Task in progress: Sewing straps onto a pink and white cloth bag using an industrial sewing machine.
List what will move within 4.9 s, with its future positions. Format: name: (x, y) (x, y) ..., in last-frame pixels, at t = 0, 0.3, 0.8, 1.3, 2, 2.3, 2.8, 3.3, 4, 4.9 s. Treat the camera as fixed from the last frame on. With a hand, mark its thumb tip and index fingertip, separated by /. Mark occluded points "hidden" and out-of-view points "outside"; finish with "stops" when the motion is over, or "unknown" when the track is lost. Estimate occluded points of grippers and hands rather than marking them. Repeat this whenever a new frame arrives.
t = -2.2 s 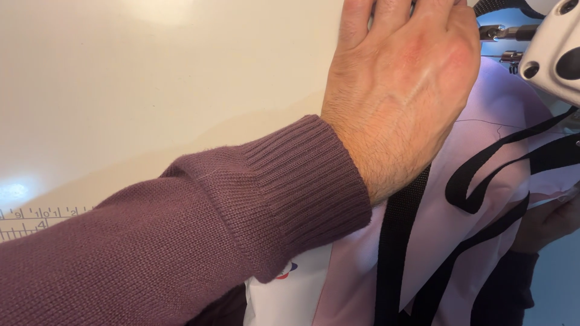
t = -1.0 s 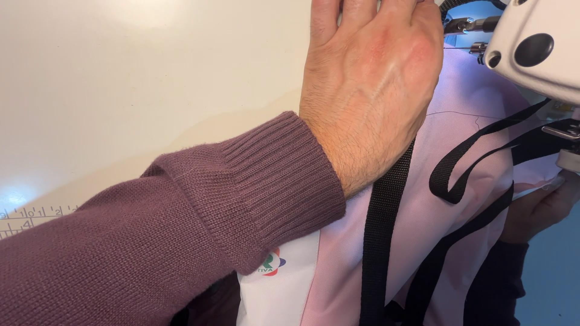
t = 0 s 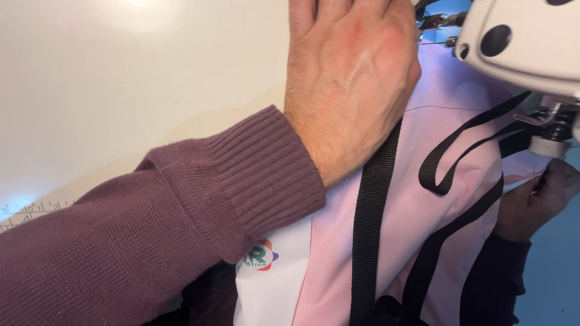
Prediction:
pink and white cloth bag with black straps: (394, 204) (398, 193) (400, 191) (399, 189) (404, 193) stops
left hand: (401, 47)/(400, 4) (396, 67)/(394, 49) (400, 68)/(413, 53) (406, 58)/(418, 37) (430, 12)/(421, 3) (413, 18)/(407, 5) (404, 31)/(396, 14) (404, 22)/(396, 9) (404, 25)/(395, 13) (414, 33)/(405, 34)
right hand: (538, 166)/(546, 154) (568, 195)/(568, 181) (431, 63)/(415, 61) (416, 56)/(407, 62) (439, 40)/(436, 35) (428, 40)/(431, 32) (429, 37)/(434, 31) (422, 38)/(426, 33) (425, 40)/(429, 30) (433, 34)/(442, 23)

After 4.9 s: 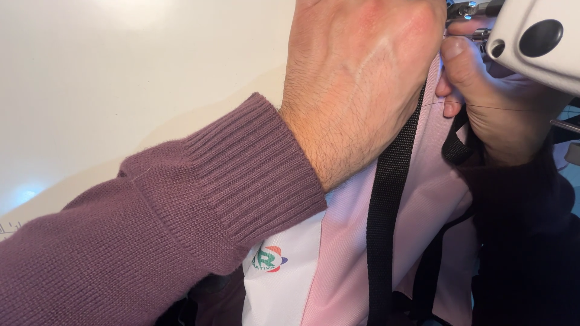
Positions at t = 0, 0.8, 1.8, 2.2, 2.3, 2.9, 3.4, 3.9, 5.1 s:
pink and white cloth bag with black straps: (412, 204) (395, 193) stops
black thread snips: hidden (510, 132) (477, 138) (452, 143) (453, 141) (446, 141) (448, 142) (561, 144) (549, 143)
left hand: (435, 50)/(425, 51) (464, 46)/(477, 25) (475, 161)/(499, 139) (468, 172)/(482, 147) (468, 171)/(482, 145) (468, 167)/(477, 143) (469, 167)/(475, 146) (464, 163)/(481, 146) (434, 147)/(467, 145)
right hand: (452, 41)/(461, 29) (531, 141)/(556, 129) (503, 177)/(525, 138) (431, 154)/(468, 130) (429, 152)/(465, 130) (426, 148)/(455, 129) (426, 151)/(449, 131) (506, 152)/(501, 141) (503, 142)/(473, 135)

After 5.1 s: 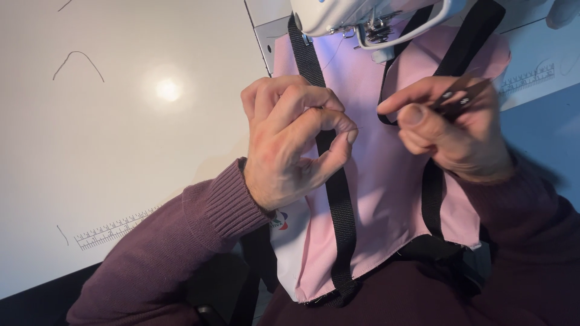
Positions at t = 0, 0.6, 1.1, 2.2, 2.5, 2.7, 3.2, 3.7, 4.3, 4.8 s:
pink and white cloth bag with black straps: (381, 172) (340, 165) (318, 149) (318, 149) (318, 149) (318, 149) (327, 146) (348, 166) (344, 161) (343, 162)
black thread snips: (451, 101) (382, 68) (342, 65) (342, 65) (342, 65) (342, 65) (342, 65) (342, 65) (327, 50) (320, 43)
left hand: (343, 135)/(346, 129) (280, 46)/(274, 40) (263, 38)/(261, 28) (287, 39)/(280, 30) (282, 36)/(272, 31) (283, 42)/(276, 39) (293, 65)/(272, 32) (293, 70)/(278, 23) (287, 65)/(272, 22) (289, 65)/(274, 25)
right hand: (408, 112)/(391, 113) (353, 65)/(338, 43) (371, 22)/(373, 8) (334, 41)/(335, 38) (351, 39)/(353, 39) (358, 38)/(365, 30) (380, 66)/(380, 37) (374, 106)/(378, 103) (338, 72)/(329, 76) (342, 65)/(335, 64)

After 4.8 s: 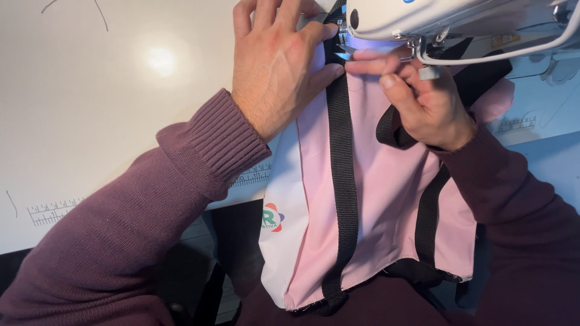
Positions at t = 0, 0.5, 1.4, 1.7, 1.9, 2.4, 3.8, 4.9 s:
pink and white cloth bag with black straps: (372, 172) (371, 172) (369, 173) (367, 172) (366, 172) (368, 177) (390, 180) (381, 167)
black thread snips: (361, 57) (364, 57) (355, 62) (353, 57) (351, 45) hidden (573, 100) (571, 103)
left hand: (331, 70)/(328, 29) (329, 73)/(329, 31) (333, 72)/(325, 32) (332, 70)/(324, 32) (331, 72)/(325, 33) (330, 72)/(328, 32) (337, 82)/(332, 41) (343, 99)/(333, 30)
right hand: (384, 79)/(375, 78) (390, 86)/(386, 84) (359, 66)/(356, 53) (354, 58)/(349, 47) (358, 49)/(362, 41) (393, 40)/(403, 21) (571, 133)/(567, 123) (355, 118)/(366, 59)

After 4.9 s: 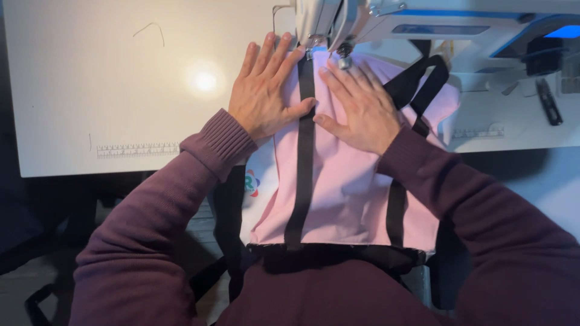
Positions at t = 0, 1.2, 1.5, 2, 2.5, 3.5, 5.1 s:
right hand: (317, 117)/(324, 69) (316, 123)/(321, 72) (315, 124)/(321, 73) (447, 105)/(455, 93) (456, 124)/(477, 93) (456, 120)/(476, 87) (344, 151)/(337, 102)

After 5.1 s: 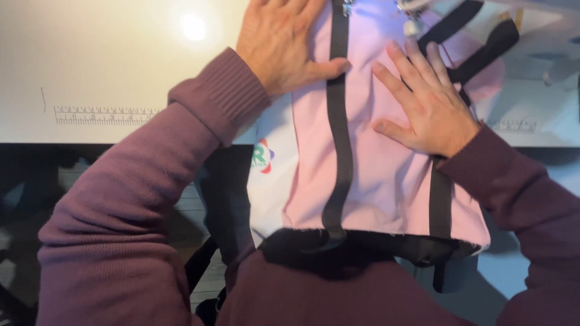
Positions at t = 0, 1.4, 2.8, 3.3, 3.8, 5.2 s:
pink and white cloth bag with black straps: (372, 136) (360, 146) (360, 145) (359, 144) (368, 140) (375, 137)
right hand: (373, 126)/(375, 67) (332, 100)/(357, 38) (331, 107)/(354, 45) (328, 124)/(348, 49) (343, 120)/(335, 66) (361, 127)/(369, 44)

